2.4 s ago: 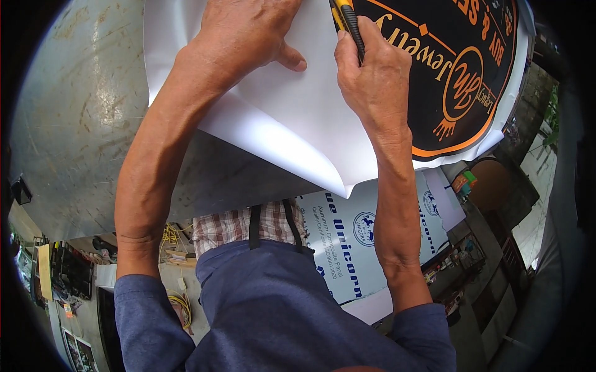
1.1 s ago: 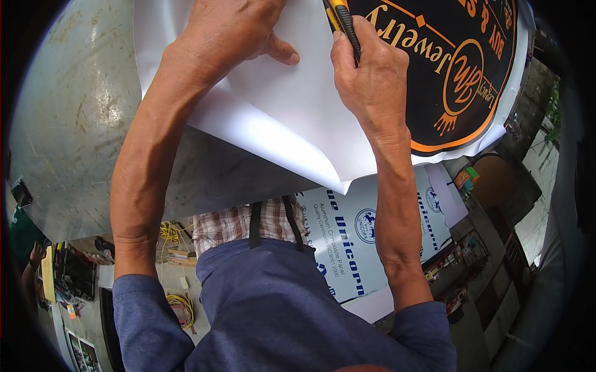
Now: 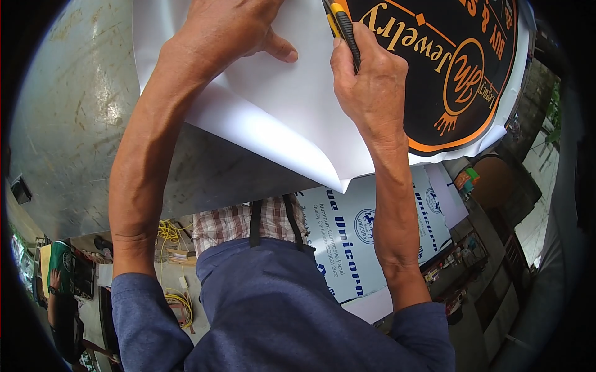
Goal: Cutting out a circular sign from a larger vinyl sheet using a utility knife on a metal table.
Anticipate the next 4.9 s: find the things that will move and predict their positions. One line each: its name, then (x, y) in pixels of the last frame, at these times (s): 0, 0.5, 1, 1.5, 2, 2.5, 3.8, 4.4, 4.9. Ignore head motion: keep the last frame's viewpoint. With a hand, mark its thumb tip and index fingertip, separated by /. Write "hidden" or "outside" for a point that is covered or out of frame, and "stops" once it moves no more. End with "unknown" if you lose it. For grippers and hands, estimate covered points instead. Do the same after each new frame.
yellow and black utility knife: (343, 25) (343, 29) (341, 32) (344, 37) (340, 25) (347, 30) (350, 37) (350, 38) (356, 44)
right hand: (341, 48)/(346, 49) (341, 52)/(347, 52) (342, 56)/(347, 55) (340, 59)/(348, 57) (346, 48)/(349, 48) (348, 53)/(352, 54) (347, 58)/(356, 64) (347, 60)/(357, 67) (352, 65)/(359, 68)

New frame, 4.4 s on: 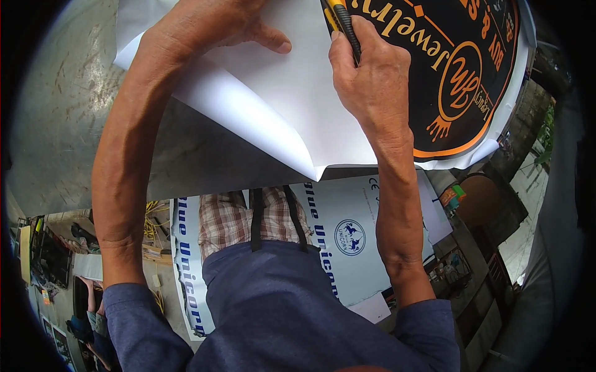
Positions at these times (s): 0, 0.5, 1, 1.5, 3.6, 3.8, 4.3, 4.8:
yellow and black utility knife: (342, 19) (348, 27) (343, 27) (343, 31) (347, 43) (349, 45) (353, 45) (342, 48)
right hand: (338, 41)/(347, 50) (342, 48)/(350, 52) (341, 50)/(348, 53) (341, 53)/(348, 56) (344, 65)/(351, 67) (346, 68)/(354, 70) (350, 71)/(358, 73) (341, 68)/(349, 68)

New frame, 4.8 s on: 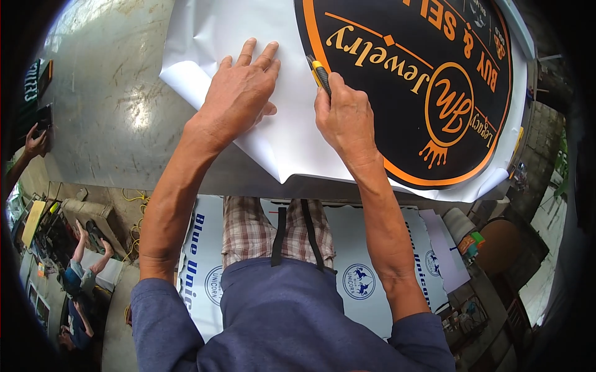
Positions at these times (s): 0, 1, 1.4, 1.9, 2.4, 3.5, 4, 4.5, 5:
left hand: (261, 105)/(273, 62) (270, 128)/(300, 80) (269, 129)/(299, 80) (265, 128)/(297, 77) (263, 128)/(295, 77) unknown
right hand: (323, 94)/(329, 93) (324, 89)/(333, 94) (322, 90)/(331, 94) (321, 91)/(330, 95) (320, 93)/(329, 97) (322, 99)/(331, 103) stops

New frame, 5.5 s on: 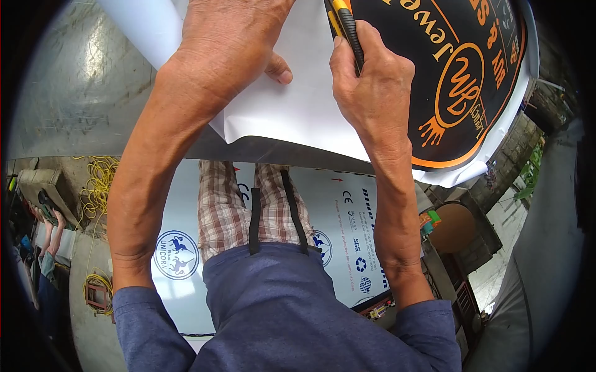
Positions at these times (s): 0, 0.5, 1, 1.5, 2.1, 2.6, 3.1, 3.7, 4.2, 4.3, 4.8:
yellow and black utility knife: (346, 22) (344, 22) (345, 24) (347, 27) (345, 29) (343, 31) (342, 33) (341, 36) (342, 40) (343, 42) (331, 27)
left hand: (277, 63)/outside (277, 69)/outside (277, 67)/outside (277, 70)/outside (275, 67)/outside (276, 68)/outside (269, 64)/outside (272, 61)/outside (267, 63)/outside (266, 62)/outside (260, 59)/outside
right hand: (340, 46)/(350, 52) (339, 46)/(350, 52) (341, 49)/(351, 55) (345, 51)/(355, 59) (340, 54)/(353, 61) (338, 57)/(350, 61) (338, 59)/(349, 62) (338, 61)/(348, 65) (338, 64)/(349, 67) (339, 65)/(350, 68) (332, 54)/(344, 67)

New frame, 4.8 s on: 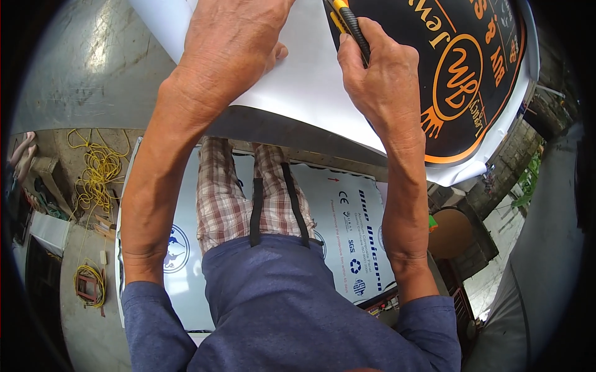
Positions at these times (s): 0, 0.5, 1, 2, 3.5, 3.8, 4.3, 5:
yellow and black utility knife: (347, 20) (346, 25) (349, 26) (351, 33) (357, 42) (362, 45) stops
left hand: (280, 44)/outside (286, 52)/outside (289, 62)/outside (291, 63)/outside (294, 63)/outside (297, 67)/outside unknown
right hand: (348, 43)/(358, 55) (343, 45)/(353, 51) (346, 49)/(357, 53) (349, 55)/(360, 61) (355, 63)/(365, 69) (360, 65)/(369, 72) stops

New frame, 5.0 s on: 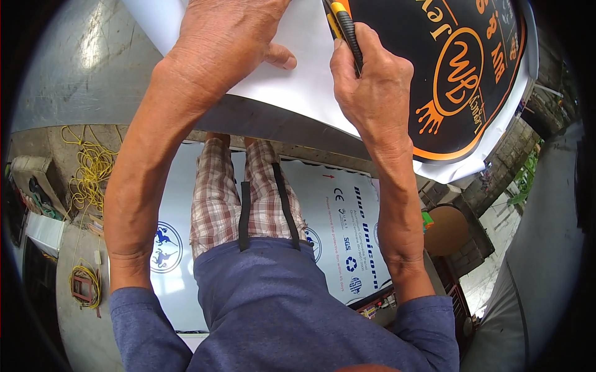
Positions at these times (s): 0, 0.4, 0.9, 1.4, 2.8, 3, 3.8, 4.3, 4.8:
yellow and black utility knife: (344, 24) (345, 27) (344, 29) (347, 29) (352, 36) (353, 36) (354, 36) stops
right hand: (341, 49)/(352, 52) (342, 50)/(352, 53) (341, 52)/(351, 50) (344, 50)/(354, 48) (350, 59)/(360, 64) stops

